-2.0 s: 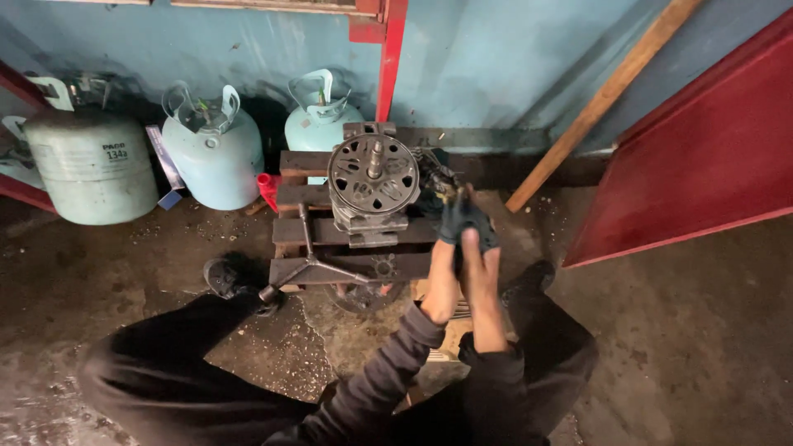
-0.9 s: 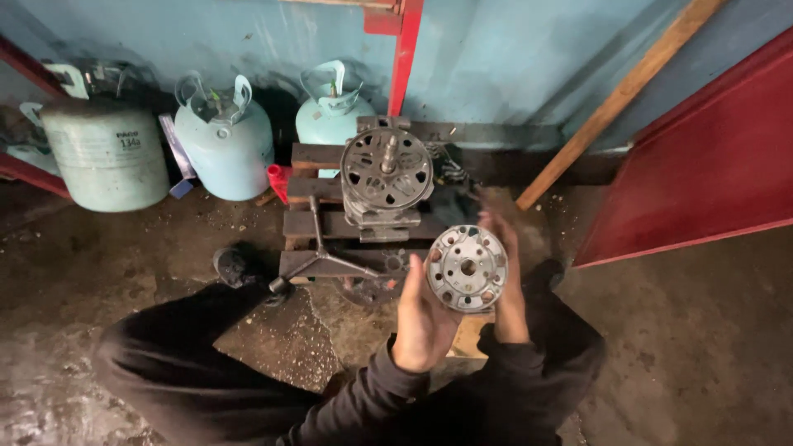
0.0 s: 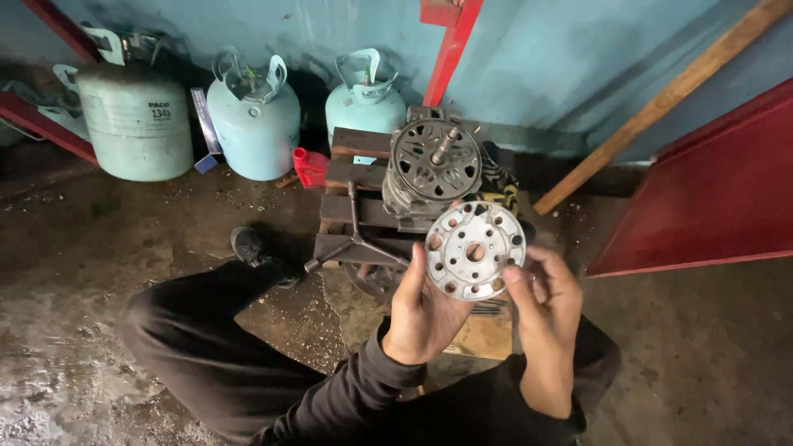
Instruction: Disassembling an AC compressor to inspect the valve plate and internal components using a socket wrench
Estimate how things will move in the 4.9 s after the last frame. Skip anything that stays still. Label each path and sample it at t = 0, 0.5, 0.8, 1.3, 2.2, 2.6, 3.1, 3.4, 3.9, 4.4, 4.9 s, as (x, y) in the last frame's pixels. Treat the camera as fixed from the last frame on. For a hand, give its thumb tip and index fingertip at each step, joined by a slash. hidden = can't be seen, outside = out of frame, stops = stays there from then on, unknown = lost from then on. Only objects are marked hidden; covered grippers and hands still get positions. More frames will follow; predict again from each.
round perforated metal valve plate: (476, 251) (472, 252) (469, 249) (471, 247) (460, 265) (447, 287) (448, 276) (449, 277) (449, 276) (447, 274) (444, 258)
left hand: (423, 246)/(466, 206) (439, 264)/(453, 253) (443, 272)/(449, 243) (418, 255)/(431, 241) (412, 275)/(425, 261) (403, 301)/(415, 282) (401, 288)/(416, 269) (401, 289)/(418, 269) (402, 289)/(417, 267) (402, 287)/(415, 266) (401, 277)/(408, 245)
right hand: (509, 275)/(518, 253) (512, 267)/(518, 245) (499, 276)/(517, 235) (509, 269)/(521, 235) (500, 291)/(508, 253) (483, 307)/(488, 275) (489, 300)/(495, 265) (491, 300)/(496, 266) (490, 297)/(494, 261) (488, 297)/(493, 261) (481, 283)/(491, 244)

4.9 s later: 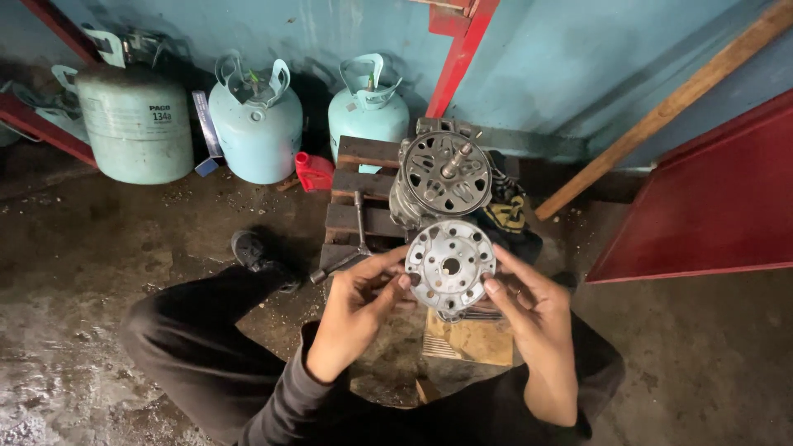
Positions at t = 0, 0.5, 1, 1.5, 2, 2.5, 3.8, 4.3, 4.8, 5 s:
round perforated metal valve plate: (450, 265) (451, 243) (458, 225) (459, 176) (470, 148) (465, 147) (453, 162) stops
left hand: (408, 284)/(414, 252) (408, 256)/(410, 226) (413, 239)/(413, 210) (413, 191)/(415, 158) (425, 157)/(431, 126) (420, 156)/(429, 129) (412, 162)/(418, 149) (409, 166)/(412, 153) (413, 166)/(410, 147) (416, 168)/(411, 148)
right hand: (487, 290)/(496, 251) (495, 266)/(502, 225) (491, 254)/(505, 205) (504, 189)/(508, 157) (518, 159)/(522, 130) (505, 155)/(510, 131) (495, 168)/(495, 153) stops

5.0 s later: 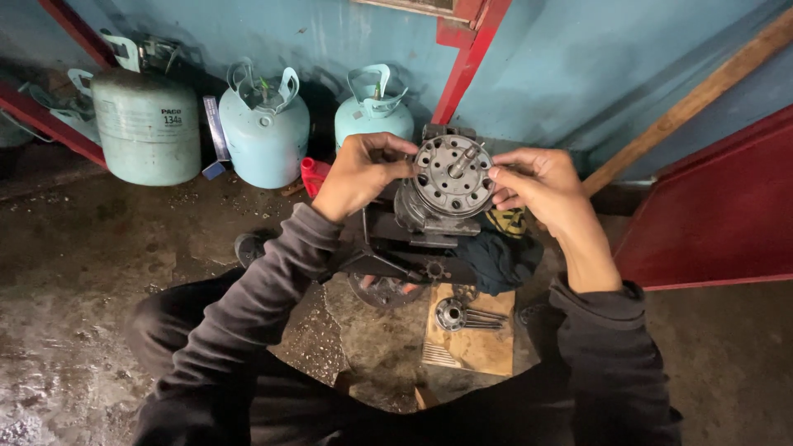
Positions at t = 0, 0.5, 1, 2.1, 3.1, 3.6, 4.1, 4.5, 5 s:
right hand: (494, 172)/(492, 160) (494, 170)/(495, 160) (494, 169)/(495, 162) (496, 171)/(494, 171) (488, 171)/(494, 175) (493, 179)/(492, 182) stops

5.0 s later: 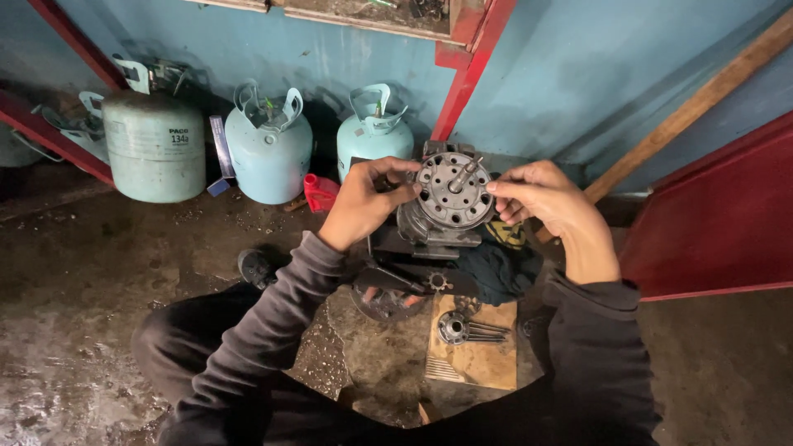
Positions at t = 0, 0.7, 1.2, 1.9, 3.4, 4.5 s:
left hand: (418, 191)/(419, 170) (418, 191)/(419, 169) (419, 190)/(420, 168) (424, 195)/(424, 171) (454, 241)/(458, 166) (447, 231)/(459, 159)
right hand: (490, 189)/(493, 194) (493, 188)/(493, 192) (493, 186)/(494, 189) (488, 188)/(493, 202) (494, 193)/(508, 218) (489, 195)/(504, 214)

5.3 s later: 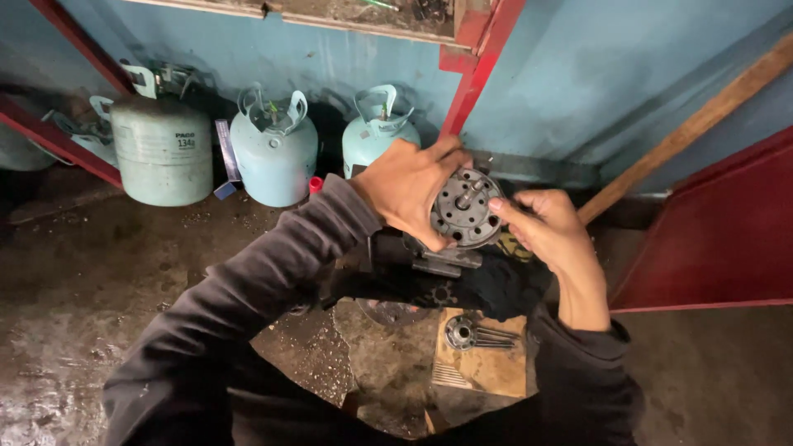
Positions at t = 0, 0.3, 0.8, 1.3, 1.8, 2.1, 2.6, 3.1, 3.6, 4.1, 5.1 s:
left hand: (446, 246)/(464, 160) (447, 247)/(459, 165) (445, 245)/(461, 160) (445, 246)/(460, 161) (446, 246)/(461, 163) (447, 247)/(463, 161) (452, 243)/(459, 159) (418, 222)/(446, 153) (431, 208)/(452, 153) (432, 207)/(455, 156) (429, 209)/(451, 165)
right hand: (500, 202)/(508, 224) (486, 209)/(504, 193) (464, 255)/(479, 169) (468, 255)/(474, 169) (466, 257)/(473, 171) (464, 257)/(474, 167) (469, 251)/(476, 171) (473, 253)/(477, 166) (472, 248)/(480, 167) (490, 258)/(495, 174) (493, 248)/(507, 181)

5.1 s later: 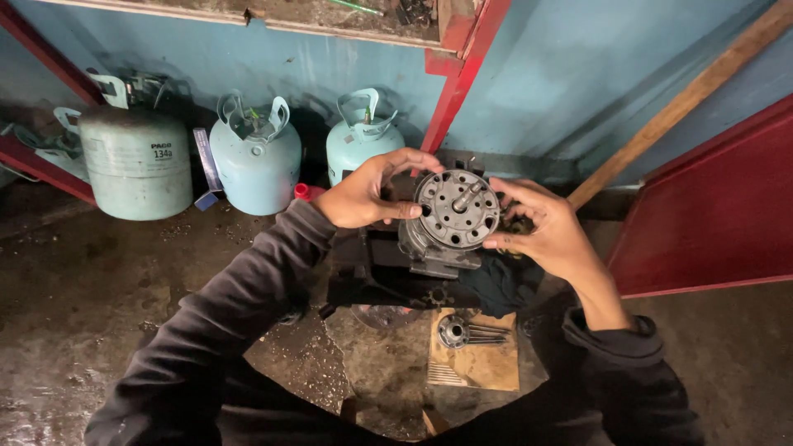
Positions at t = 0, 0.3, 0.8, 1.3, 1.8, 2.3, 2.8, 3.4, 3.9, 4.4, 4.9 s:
left hand: (417, 216)/(437, 171) (417, 215)/(435, 173) (418, 218)/(438, 174) (418, 214)/(433, 167) (415, 214)/(421, 160) (410, 214)/(420, 180) (424, 230)/(431, 181) (431, 241)/(433, 176) (433, 240)/(433, 175) (432, 238)/(432, 174) (421, 201)/(430, 168)
right hand: (482, 250)/(492, 183) (482, 250)/(497, 193) (473, 253)/(496, 190) (446, 269)/(477, 172) (440, 260)/(438, 169) (441, 252)/(436, 170) (459, 261)/(458, 166) (456, 262)/(455, 170) (452, 261)/(454, 169) (449, 261)/(454, 169) (453, 259)/(457, 161)

